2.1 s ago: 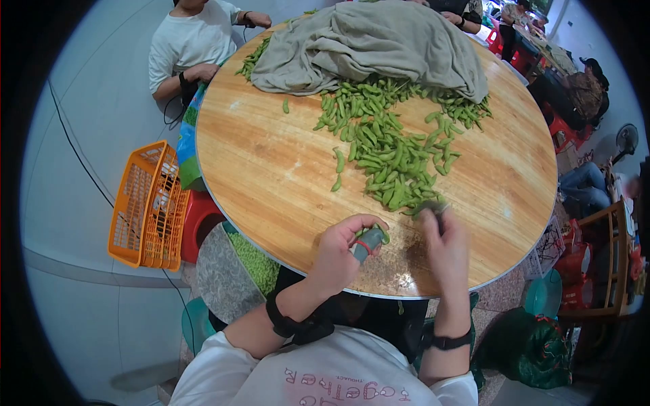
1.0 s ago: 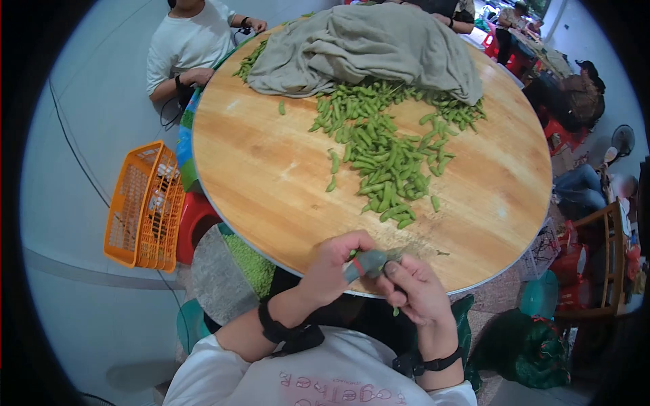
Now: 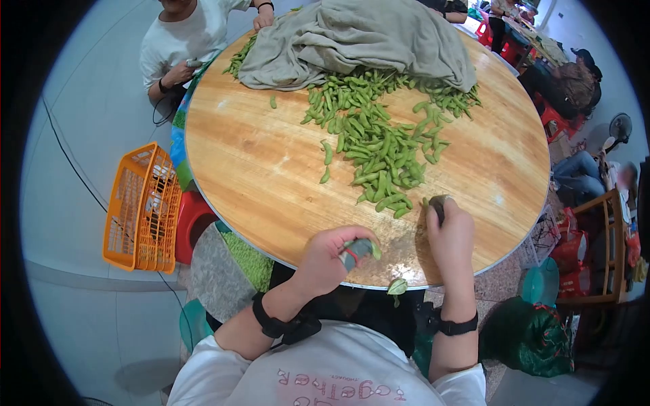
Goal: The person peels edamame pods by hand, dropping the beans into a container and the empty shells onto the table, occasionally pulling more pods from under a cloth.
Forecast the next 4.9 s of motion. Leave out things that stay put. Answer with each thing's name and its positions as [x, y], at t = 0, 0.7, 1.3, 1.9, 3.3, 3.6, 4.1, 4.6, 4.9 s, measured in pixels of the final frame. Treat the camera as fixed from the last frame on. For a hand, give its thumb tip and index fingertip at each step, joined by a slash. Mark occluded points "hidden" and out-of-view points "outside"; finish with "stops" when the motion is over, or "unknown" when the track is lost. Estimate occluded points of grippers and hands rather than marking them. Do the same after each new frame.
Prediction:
handful of shelled green beans: [347, 245] [340, 242] [356, 264] [347, 237] [352, 244] [348, 245] [341, 246] [351, 237] hidden
green edamame pod: [425, 203] [371, 254] hidden hidden hidden hidden hidden hidden hidden
green edamame pod: hidden [398, 213] [404, 209] [375, 241] [396, 266] hidden hidden hidden hidden
green edamame pod: hidden hidden hidden hidden [400, 204] [375, 243] [368, 249] [369, 230] [376, 225]
left hand: [364, 247]/[372, 240] [362, 248]/[365, 240] [372, 276]/[384, 265] [371, 237]/[372, 226] [368, 249]/[380, 231] [360, 233]/[373, 231] [372, 250]/[367, 248] [373, 242]/[376, 228] [372, 240]/[379, 214]
right hand: [433, 211]/[436, 207] [387, 259]/[383, 270] [400, 215]/[418, 220] [389, 246]/[384, 262] [413, 213]/[418, 208] [389, 242]/[381, 259] [380, 255]/[379, 275] [381, 244]/[380, 244] [392, 230]/[390, 230]

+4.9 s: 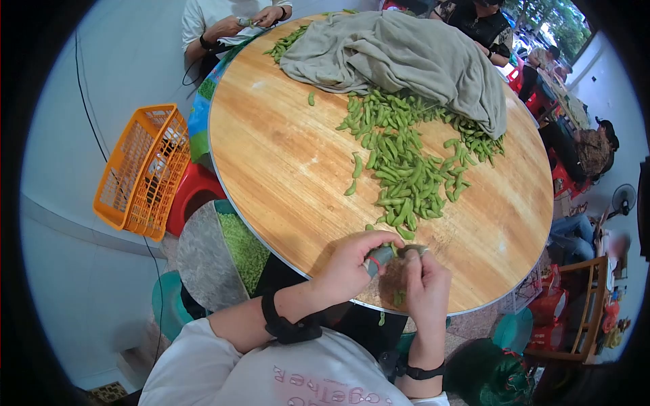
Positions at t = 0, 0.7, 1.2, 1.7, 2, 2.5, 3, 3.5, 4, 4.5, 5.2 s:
handful of shelled green beans: hidden hidden hidden [333, 242] [337, 245] [355, 258] [359, 249] [367, 254] [371, 254] [374, 254] [367, 253]
green edamame pod: [394, 250] [394, 277] [394, 299] hidden hidden hidden hidden hidden hidden hidden hidden
green edamame pod: [370, 228] [370, 228] [370, 228] [363, 237] [364, 249] [371, 251] [383, 247] [386, 255] [389, 269] [392, 264] hidden
green edamame pod: hidden hidden hidden hidden [403, 233] [403, 233] [403, 233] [403, 233] [403, 233] [403, 233] [393, 246]
left hand: [388, 263]/[400, 240] [355, 281]/[365, 270] [346, 253]/[358, 244] [352, 244]/[356, 229] [364, 248]/[363, 246] [380, 275]/[381, 262] [383, 266]/[393, 238] [383, 265]/[404, 244] [378, 276]/[410, 250] [381, 269]/[386, 255] [374, 251]/[386, 242]
right hand: [408, 258]/[405, 257] [378, 273]/[384, 270] [405, 276]/[400, 270] [372, 249]/[377, 254] [382, 265]/[375, 281] [382, 274]/[376, 284] [393, 261]/[388, 273] [390, 262]/[397, 261] [402, 256]/[396, 261] [415, 248]/[409, 254] [399, 254]/[402, 255]

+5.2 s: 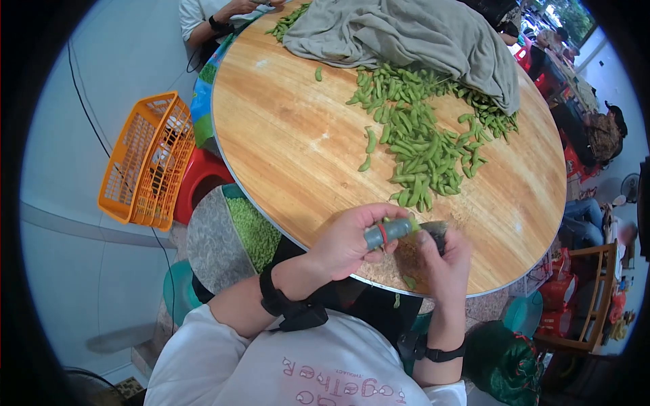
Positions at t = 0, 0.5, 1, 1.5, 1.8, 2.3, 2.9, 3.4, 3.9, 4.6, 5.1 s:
handful of shelled green beans: [386, 232] [380, 231] [380, 232] [375, 229] [376, 223] [377, 232] [385, 232] [395, 235] [380, 237] [372, 243] [375, 223]
green edamame pod: [412, 224] [408, 231] [410, 228] [399, 248] hidden hidden hidden hidden hidden hidden hidden
green edamame pod: hidden hidden hidden [426, 212] [410, 225] [406, 241] [403, 233] [411, 233] [417, 261] hidden hidden
green edamame pod: hidden hidden hidden hidden hidden [415, 219] [415, 219] [415, 219] [415, 219] [415, 216] [403, 231]
left hand: [393, 230]/[405, 220] [402, 238]/[404, 228] [404, 245]/[408, 233] [394, 244]/[405, 229] [406, 227]/[412, 215] [405, 241]/[406, 236] [410, 252]/[410, 237] [403, 242]/[423, 210] [400, 255]/[407, 242] [393, 243]/[409, 226] [396, 233]/[403, 228]
right hand: [419, 233]/[421, 234] [419, 247]/[411, 259] [424, 238]/[414, 250] [430, 227]/[437, 225] [420, 239]/[410, 250] [421, 250]/[410, 260] [408, 248]/[403, 256] [423, 233]/[417, 234] [421, 243]/[421, 249] [422, 228]/[423, 233] [424, 244]/[411, 264]

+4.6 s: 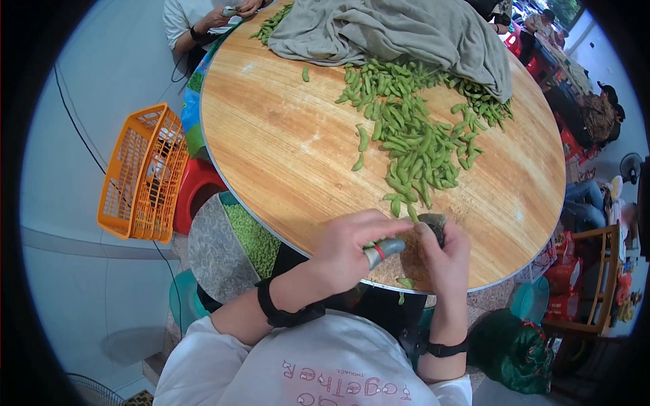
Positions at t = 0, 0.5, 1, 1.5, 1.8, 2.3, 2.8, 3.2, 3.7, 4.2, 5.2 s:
handful of shelled green beans: [370, 245] [371, 224] [378, 222] [385, 220] [378, 218] [373, 229] [367, 241] [298, 219] hidden hidden hidden
green edamame pod: [412, 213] [400, 231] [402, 247] [406, 216] [408, 213] [412, 250] [399, 227] [389, 313] hidden hidden hidden
green edamame pod: [395, 207] [395, 207] [395, 207] [395, 207] [395, 207] [395, 207] [395, 207] [395, 207] [391, 250] [376, 257] hidden
left hand: [391, 243]/[406, 224] [393, 232]/[400, 227] [394, 248]/[401, 237] [410, 227]/[413, 213] [400, 224]/[404, 196] [398, 246]/[423, 224] [385, 225]/[389, 216] [299, 205]/[313, 199] [217, 208]/[209, 190] [376, 255]/[377, 247] [354, 87]/[355, 90]
right hand: [420, 225]/[422, 230] [423, 242]/[411, 263] [411, 248]/[403, 262] [417, 230]/[412, 232] [426, 225]/[420, 227] [424, 224]/[418, 231] [417, 207]/[414, 211] [408, 272]/[401, 254] [398, 254]/[401, 257] [382, 258]/[381, 269] [450, 104]/[451, 98]

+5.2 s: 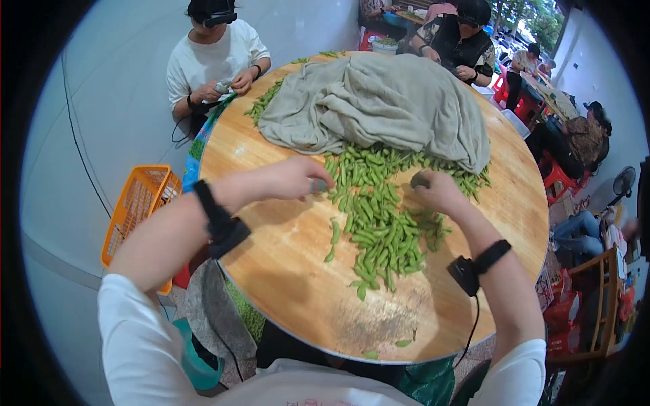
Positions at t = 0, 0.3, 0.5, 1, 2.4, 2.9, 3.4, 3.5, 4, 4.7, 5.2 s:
bunch of edamame pods: hidden hidden hidden hidden [387, 139] [389, 156] [405, 168] [401, 179] [380, 241] [383, 215] [383, 215]
left hand: [323, 190]/[326, 189] [356, 164]/[362, 156] [350, 150]/[355, 133] [347, 145]/[344, 140] [366, 108]/[367, 102] [385, 117]/[386, 113] [390, 161]/[392, 153] [376, 180]/[388, 156] [336, 304]/[371, 301] [305, 239]/[321, 223] [323, 338]/[338, 325]
right hand: [419, 189]/[421, 181] [434, 135]/[436, 122] [440, 136]/[440, 127] [439, 123]/[440, 119] [418, 128]/[426, 111] [417, 139]/[420, 121] [419, 191]/[430, 169] [415, 207]/[423, 175] [383, 294]/[390, 266] [434, 263]/[444, 251] [395, 340]/[403, 334]

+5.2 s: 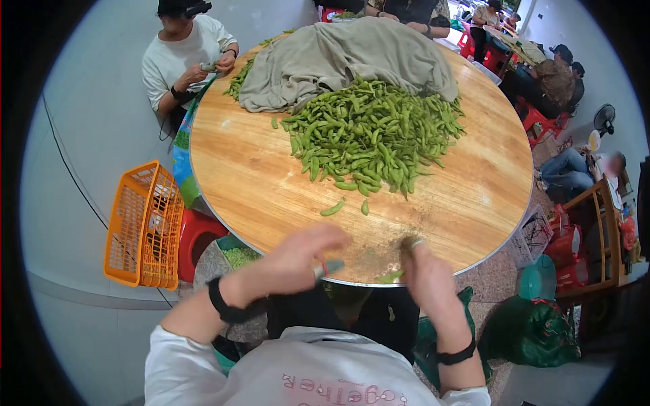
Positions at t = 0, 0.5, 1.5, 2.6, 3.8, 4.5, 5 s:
green edamame pod: [404, 189] [409, 195] [342, 258] [320, 229] [360, 257] hidden hidden
green edamame pod: [365, 207] [365, 207] [365, 207] [365, 207] [365, 207] [371, 218] [356, 245]
left hand: [337, 263]/[350, 245] [377, 251]/[384, 237] [342, 262]/[347, 260] [320, 244]/[329, 229] [352, 271]/[366, 223] [345, 243]/[351, 229] [345, 246]/[347, 234]
right hand: [409, 260]/[416, 252] [413, 207]/[421, 210] [351, 266]/[344, 277] [341, 241]/[341, 248] [366, 256]/[370, 238] [375, 224]/[386, 223] [367, 247]/[359, 259]

